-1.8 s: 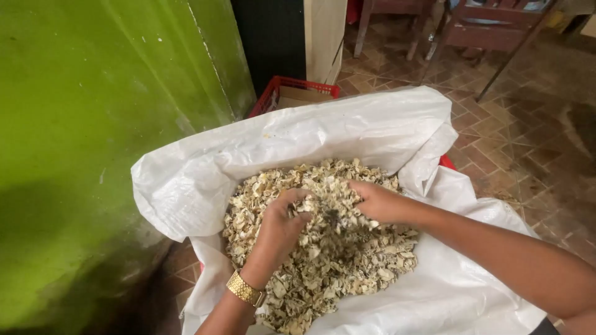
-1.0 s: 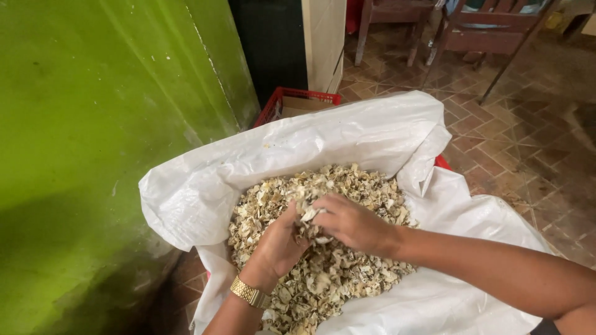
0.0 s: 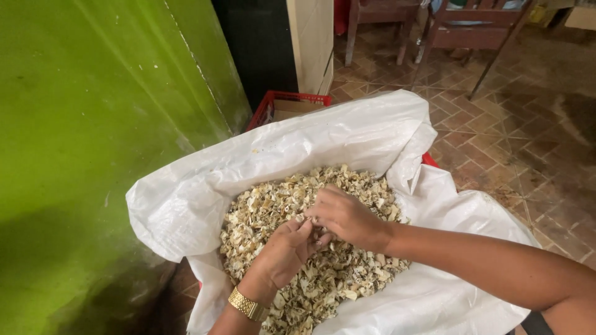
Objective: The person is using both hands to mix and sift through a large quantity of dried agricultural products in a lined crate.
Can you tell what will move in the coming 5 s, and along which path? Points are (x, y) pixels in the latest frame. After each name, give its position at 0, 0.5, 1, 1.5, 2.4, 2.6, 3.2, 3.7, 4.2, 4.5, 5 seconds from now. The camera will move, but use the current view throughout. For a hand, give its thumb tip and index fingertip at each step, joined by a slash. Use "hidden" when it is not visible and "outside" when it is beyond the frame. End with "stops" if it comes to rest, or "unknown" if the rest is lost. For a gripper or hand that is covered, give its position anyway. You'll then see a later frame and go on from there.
left hand: (313, 222)/(319, 229) (310, 218)/(321, 221) (299, 211)/(305, 203) (297, 217)/(302, 219) (297, 216)/(308, 211) (289, 219)/(290, 205) (282, 206)/(303, 217) (282, 207)/(293, 220) (304, 231)/(313, 240) (300, 224)/(309, 229) (310, 234)/(312, 237)
right hand: (315, 219)/(308, 222) (313, 223)/(306, 221) (353, 199)/(357, 174) (344, 214)/(318, 186) (338, 193)/(344, 204) (322, 202)/(318, 183) (331, 187)/(338, 199) (324, 265)/(311, 263) (348, 201)/(329, 206) (353, 195)/(337, 193) (349, 193)/(332, 193)

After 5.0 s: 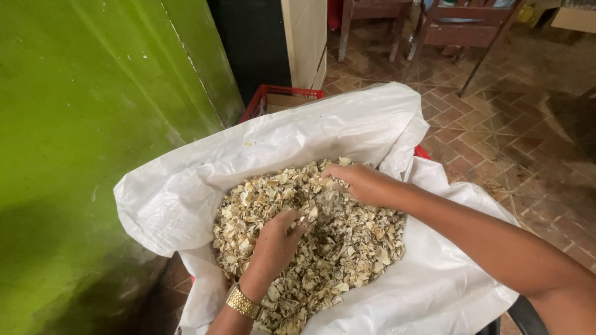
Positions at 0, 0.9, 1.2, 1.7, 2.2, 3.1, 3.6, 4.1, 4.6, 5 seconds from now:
left hand: (305, 228)/(306, 231) (295, 220)/(301, 216) (314, 279)/(315, 273) (302, 292)/(300, 236) (300, 259)/(300, 228) (278, 193)/(288, 204) (281, 213)/(292, 212) (304, 216)/(301, 214) (338, 308)/(335, 269) (321, 290)/(325, 265)
right hand: (344, 187)/(327, 187) (338, 213)/(329, 205) (346, 301)/(323, 285) (352, 259)/(333, 228) (309, 248)/(316, 209) (322, 197)/(323, 188) (347, 199)/(333, 206) (357, 248)/(330, 248) (365, 277)/(353, 267) (325, 276)/(326, 261)

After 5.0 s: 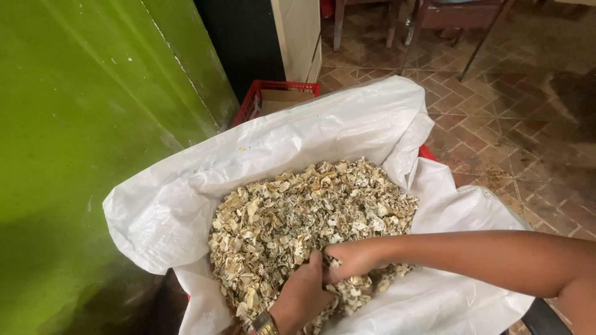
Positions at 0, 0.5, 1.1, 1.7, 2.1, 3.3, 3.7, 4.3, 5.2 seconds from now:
left hand: (323, 297)/(325, 270) (310, 239)/(319, 231) (296, 216)/(303, 233) (307, 221)/(320, 228) (305, 218)/(317, 231) (301, 217)/(302, 216) (282, 210)/(301, 219) (294, 222)/(308, 238) (297, 227)/(311, 235)
right hand: (325, 285)/(327, 266) (313, 228)/(309, 196) (315, 233)/(298, 219) (304, 236)/(317, 234) (301, 234)/(319, 232) (323, 218)/(328, 224) (334, 215)/(318, 217) (331, 201)/(320, 201) (325, 218)/(325, 225)

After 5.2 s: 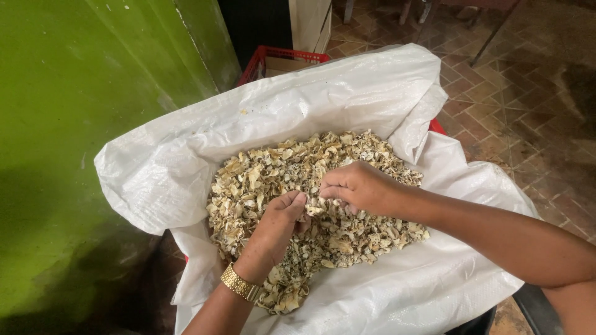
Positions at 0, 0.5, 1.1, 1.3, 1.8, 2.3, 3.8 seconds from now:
left hand: (297, 200)/(310, 209) (294, 189)/(300, 197) (295, 195)/(301, 198) (294, 197)/(299, 193) (293, 197)/(306, 204) (290, 199)/(301, 207) (291, 199)/(299, 192)
right hand: (328, 193)/(326, 200) (320, 262)/(313, 262) (323, 229)/(314, 238) (326, 209)/(327, 214) (322, 179)/(328, 184) (326, 190)/(330, 193) (330, 182)/(321, 174)

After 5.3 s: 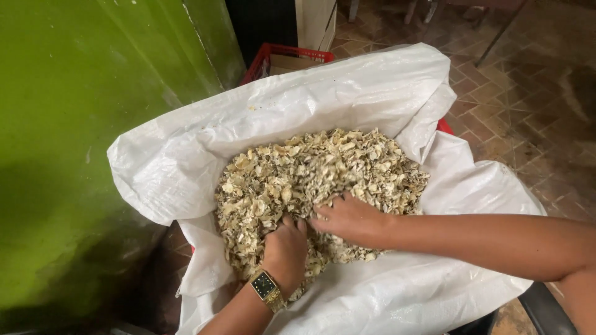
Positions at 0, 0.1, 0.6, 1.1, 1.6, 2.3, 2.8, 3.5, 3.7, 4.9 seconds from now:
left hand: (293, 260)/(295, 223) (290, 247)/(296, 219) (349, 199)/(303, 179) (298, 198)/(284, 195) (305, 192)/(298, 186) (282, 210)/(299, 192) (283, 187)/(296, 198) (287, 193)/(283, 171) (302, 191)/(297, 179) (297, 204)/(290, 183)
right hand: (347, 227)/(317, 225) (336, 232)/(326, 239) (326, 184)/(308, 172) (325, 164)/(336, 158) (334, 149)/(339, 154) (329, 165)/(324, 164) (329, 213)/(328, 207) (350, 217)/(338, 219) (336, 204)/(329, 209) (336, 248)/(335, 252)

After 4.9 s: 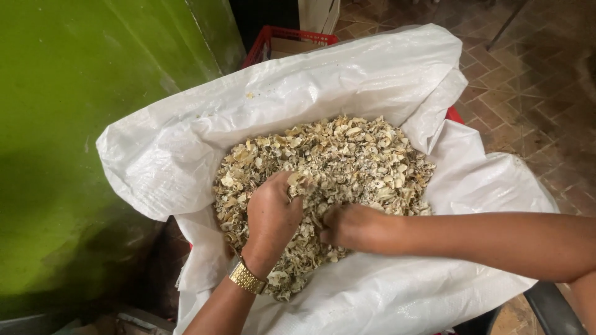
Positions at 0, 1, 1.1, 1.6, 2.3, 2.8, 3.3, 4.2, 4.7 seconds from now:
left hand: (299, 196)/(291, 174) (295, 195)/(286, 172) (296, 194)/(287, 175) (290, 187)/(293, 181) (297, 230)/(301, 223) (289, 200)/(300, 202) (292, 196)/(291, 177) (311, 237)/(299, 247) (303, 182)/(309, 204)
right hand: (338, 241)/(337, 244) (335, 169)/(329, 172) (338, 167)/(337, 171) (335, 266)/(311, 244) (350, 177)/(319, 172) (358, 172)/(322, 164) (326, 255)/(324, 256) (328, 192)/(333, 200) (320, 180)/(309, 178)

